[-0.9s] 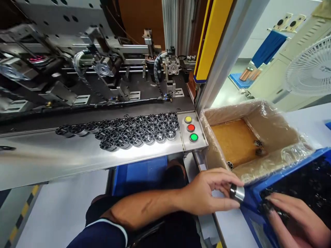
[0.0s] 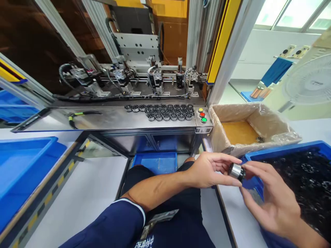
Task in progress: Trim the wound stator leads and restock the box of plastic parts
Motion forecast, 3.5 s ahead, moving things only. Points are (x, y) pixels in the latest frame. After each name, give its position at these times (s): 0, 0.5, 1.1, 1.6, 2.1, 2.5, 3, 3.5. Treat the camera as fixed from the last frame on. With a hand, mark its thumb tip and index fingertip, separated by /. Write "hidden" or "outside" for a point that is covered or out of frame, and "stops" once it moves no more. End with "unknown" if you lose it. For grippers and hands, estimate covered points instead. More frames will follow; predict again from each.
silver stator core: (236, 171) (232, 172) (231, 172) (228, 170) (224, 168) (229, 171) (218, 166) (232, 175)
black plastic end cap: (242, 174) (238, 175) (237, 175) (233, 173) (230, 171) (232, 176) (212, 166) (226, 173)
left hand: (244, 200)/(243, 165) (238, 200)/(241, 167) (234, 198)/(238, 167) (232, 192)/(237, 164) (233, 182)/(234, 162) (233, 178)/(240, 166) (230, 181)/(231, 158) (240, 196)/(244, 167)
right hand: (243, 180)/(243, 168) (236, 178)/(238, 168) (235, 178)/(236, 166) (235, 176)/(233, 164) (231, 176)/(231, 164) (250, 164)/(247, 159) (275, 165)/(275, 169) (241, 177)/(240, 173)

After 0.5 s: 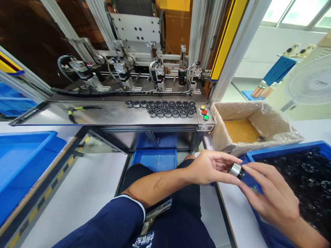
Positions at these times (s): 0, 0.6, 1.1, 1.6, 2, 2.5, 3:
silver stator core: (235, 169) (234, 169) (231, 167) (227, 166) (232, 168) (221, 163) (235, 173)
black plastic end cap: (241, 173) (240, 173) (236, 170) (233, 169) (235, 173) (215, 163) (229, 171)
left hand: (243, 197)/(244, 165) (238, 196)/(241, 165) (236, 190)/(240, 162) (236, 179)/(237, 160) (236, 176)/(243, 164) (233, 178)/(234, 156) (244, 194)/(247, 165)
right hand: (239, 176)/(242, 166) (238, 175)/(240, 164) (237, 174)/(237, 162) (233, 174)/(235, 162) (252, 162)/(249, 157) (276, 164)/(276, 168) (244, 175)/(243, 171)

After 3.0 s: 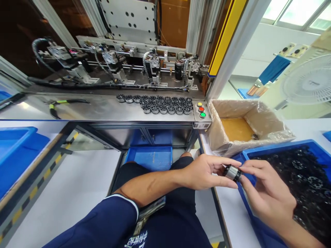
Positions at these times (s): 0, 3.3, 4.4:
right hand: (240, 175)/(240, 171) (262, 168)/(253, 163) (230, 181)/(232, 174)

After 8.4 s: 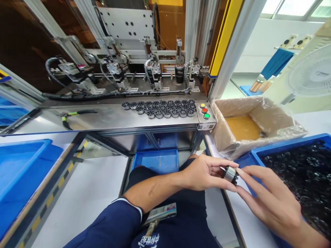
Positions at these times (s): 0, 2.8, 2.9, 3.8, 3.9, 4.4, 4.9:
silver stator core: (262, 134) hidden hidden (231, 155) (230, 160) (230, 170) (232, 172)
black plastic end cap: hidden hidden hidden (254, 158) (247, 168) (245, 176) (240, 177)
left hand: (238, 200)/(241, 166) (261, 141)/(267, 142) unknown
right hand: (238, 182)/(236, 172) (271, 172)/(257, 166) (273, 173)/(258, 167) (261, 161)/(261, 157) (254, 168)/(253, 164) (249, 176)/(249, 171) (246, 176)/(245, 172)

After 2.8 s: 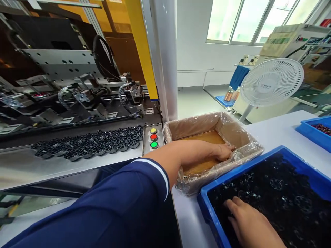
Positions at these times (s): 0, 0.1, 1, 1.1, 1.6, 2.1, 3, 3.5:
silver stator core: hidden hidden (138, 242) outside outside outside outside outside
right hand: (238, 212)/(223, 203) (241, 213)/(225, 204) outside outside outside outside outside outside

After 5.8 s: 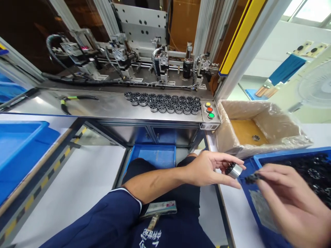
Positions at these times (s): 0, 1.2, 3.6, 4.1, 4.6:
silver stator core: (235, 171) (236, 180) hidden hidden hidden
silver stator core: (256, 138) (256, 138) hidden (282, 105) (219, 170)
black plastic end cap: (230, 168) (230, 176) hidden hidden hidden
left hand: (243, 201)/(247, 165) (243, 212)/(247, 174) unknown

